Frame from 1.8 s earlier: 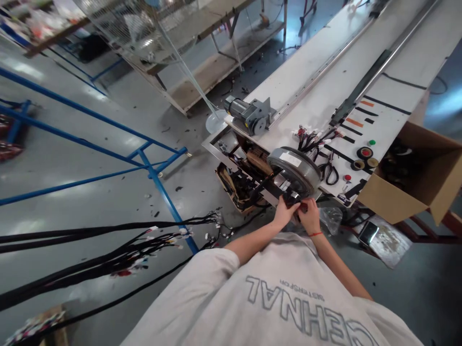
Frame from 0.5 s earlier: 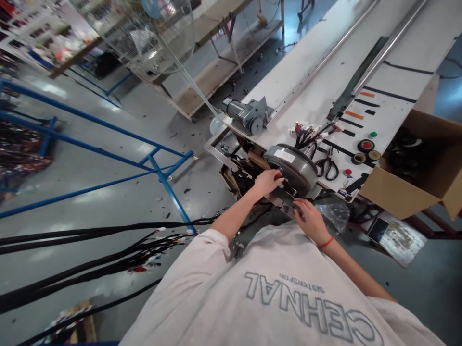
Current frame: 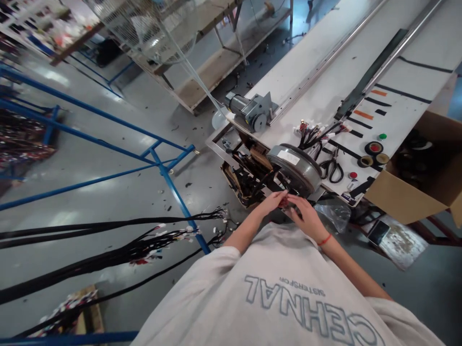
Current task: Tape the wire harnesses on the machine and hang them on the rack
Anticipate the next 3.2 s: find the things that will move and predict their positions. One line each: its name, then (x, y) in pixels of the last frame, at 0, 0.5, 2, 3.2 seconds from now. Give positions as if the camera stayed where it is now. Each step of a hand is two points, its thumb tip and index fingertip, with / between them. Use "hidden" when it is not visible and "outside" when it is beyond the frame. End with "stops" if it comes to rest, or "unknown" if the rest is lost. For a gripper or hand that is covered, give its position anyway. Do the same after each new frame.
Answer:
black wire harness with connectors: (285, 195) (283, 187) (282, 180) (271, 182)
left hand: (286, 187)/(285, 199) (282, 182)/(283, 195) (279, 182)/(275, 187) (273, 190)/(272, 193)
right hand: (294, 209)/(286, 200) (304, 219)/(298, 219) (282, 185)/(287, 185) (278, 179)/(279, 183)

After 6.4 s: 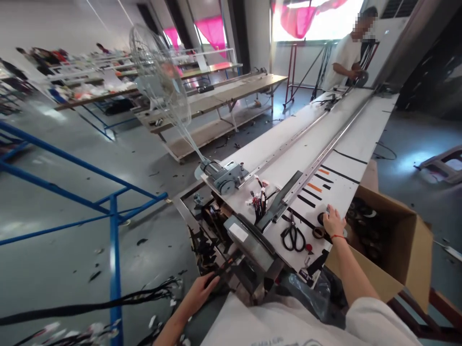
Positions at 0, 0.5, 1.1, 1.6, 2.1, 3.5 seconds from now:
black wire harness with connectors: (225, 267) (219, 283) (233, 261) (228, 266) stops
left hand: (221, 276)/(221, 281) (208, 294)/(200, 316) (232, 263)/(228, 280) (224, 272)/(220, 289) (223, 275)/(220, 291) (209, 311)/(206, 310)
right hand: (326, 213)/(328, 206) (330, 220)/(336, 212) (312, 242)/(328, 258) (313, 240)/(327, 253) unknown

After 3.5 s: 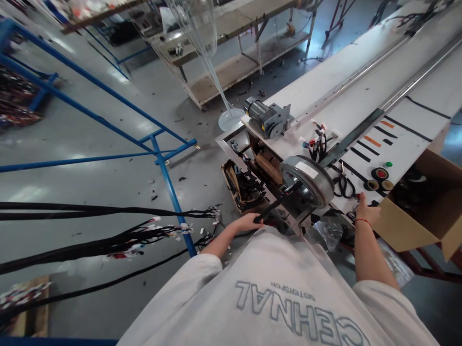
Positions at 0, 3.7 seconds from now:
left hand: (267, 228)/(262, 227) (268, 211)/(268, 219)

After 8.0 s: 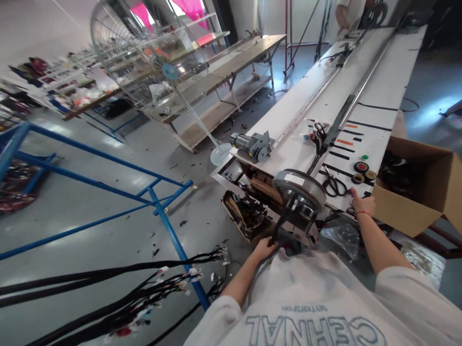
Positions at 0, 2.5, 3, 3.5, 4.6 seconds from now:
black wire harness with connectors: (283, 218) (284, 207) (284, 207) (296, 175) (300, 171)
black scissors: (333, 183) hidden (330, 182) (329, 228) (332, 184)
left hand: (277, 241)/(275, 244) (283, 210)/(283, 206) (286, 205)/(278, 204) (276, 196)/(273, 192) (299, 216)/(291, 213)

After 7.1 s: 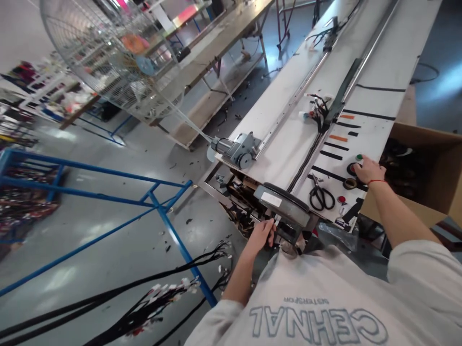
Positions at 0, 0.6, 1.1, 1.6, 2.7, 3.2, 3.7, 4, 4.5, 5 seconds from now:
black wire harness with connectors: (289, 192) (291, 193) (276, 223) (270, 226) (267, 217) (271, 230) (270, 230) (266, 234) (270, 222) (276, 223)
left hand: (274, 218)/(274, 230) (275, 225)/(273, 236) (271, 262)/(263, 268) (267, 238)/(270, 242) (258, 232)/(263, 235) (269, 238)/(270, 231) (263, 252)/(264, 255) (260, 253)/(260, 255) (264, 245)/(265, 249) (271, 254)/(267, 254)

